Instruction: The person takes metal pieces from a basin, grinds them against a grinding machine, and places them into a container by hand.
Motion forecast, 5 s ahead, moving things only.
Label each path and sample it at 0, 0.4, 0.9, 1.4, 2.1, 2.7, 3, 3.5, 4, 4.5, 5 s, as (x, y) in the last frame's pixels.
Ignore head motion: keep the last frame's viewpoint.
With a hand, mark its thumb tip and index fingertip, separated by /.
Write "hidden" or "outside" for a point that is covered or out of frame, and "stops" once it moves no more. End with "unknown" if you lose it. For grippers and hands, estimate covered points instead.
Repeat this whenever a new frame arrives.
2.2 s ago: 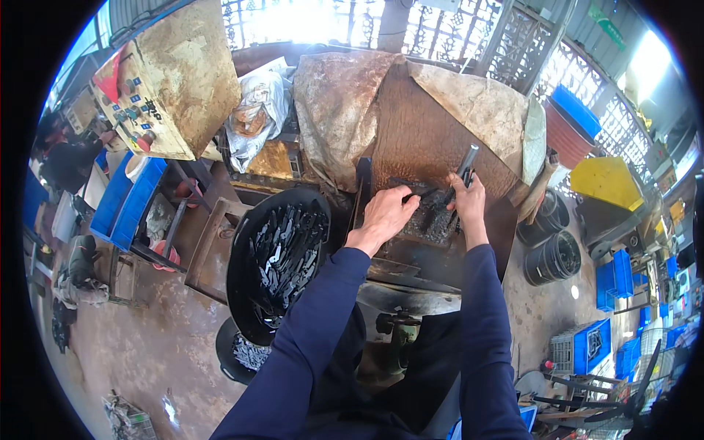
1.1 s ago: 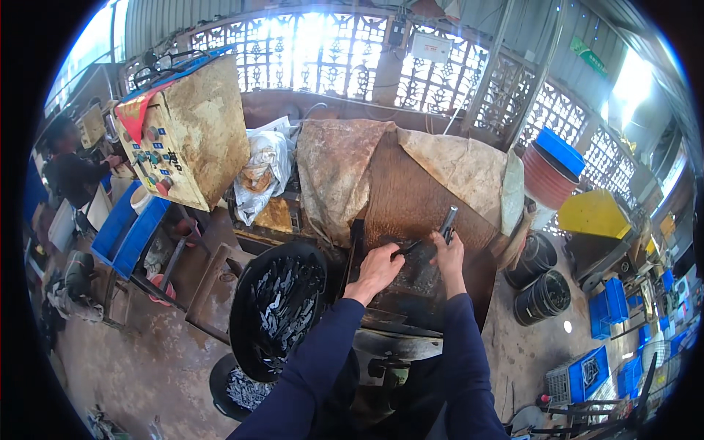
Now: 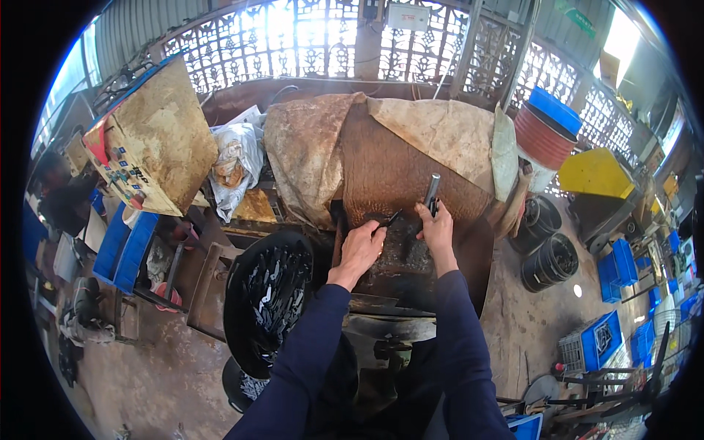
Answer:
metal lever handle with clamp fixture: (430, 195) (430, 195) (432, 195) (433, 196) (437, 195) (435, 265) (413, 328) stops
bunch of dark metal pieces: (435, 207) (433, 208) (436, 206) (438, 207) (439, 206) (436, 264) (410, 321) (439, 279) (454, 265) (464, 262) (460, 290)
thin dark metal piece: (387, 221) (392, 221) (393, 218) (393, 219) (399, 224) (393, 220) (393, 230) (392, 255) (424, 241) (391, 242) (399, 265)
flat grey metal piece: hidden hidden hidden hidden hidden hidden hidden (405, 267) (440, 247) (445, 259) (454, 268)
left hand: (384, 229)/(379, 230) (388, 229)/(382, 230) (387, 225)/(381, 227) (390, 226)/(385, 224) (395, 225)/(389, 226) (391, 229)/(380, 236) (390, 236)/(378, 238) (383, 260)/(377, 258) (420, 253)/(421, 261) (382, 248)/(383, 244) (388, 266)/(393, 260)
right hand: (418, 205)/(423, 205) (417, 205)/(422, 206) (419, 204)/(424, 206) (420, 203)/(426, 207) (424, 203)/(430, 202) (416, 271)/(417, 265) (415, 326)/(406, 311) (422, 289)/(420, 285) (443, 251)/(439, 247) (451, 251)/(449, 253) (466, 261)/(461, 263)

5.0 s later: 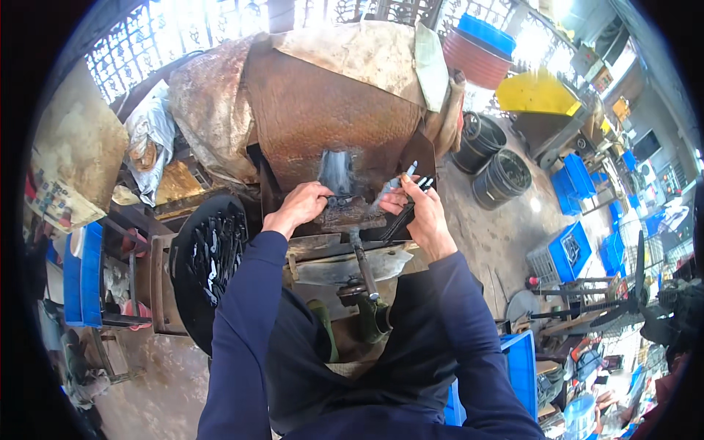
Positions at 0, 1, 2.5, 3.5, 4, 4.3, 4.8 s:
metal lever handle with clamp fixture: (363, 264) (364, 267) (351, 119) (355, 123) (354, 120) stops
bunch of dark metal pieces: (407, 209) (369, 262) (364, 131) (372, 125) (370, 127) (371, 128) (365, 129)
left hand: (325, 202)/(329, 195) (309, 189)/(304, 192) (294, 150)/(291, 147) (223, 287)/(214, 275) (226, 291)/(221, 282) (227, 254)/(223, 249) (240, 255)/(234, 250)
right hand: (406, 175)/(401, 180) (377, 272)/(359, 256) (344, 130)/(353, 131) stops

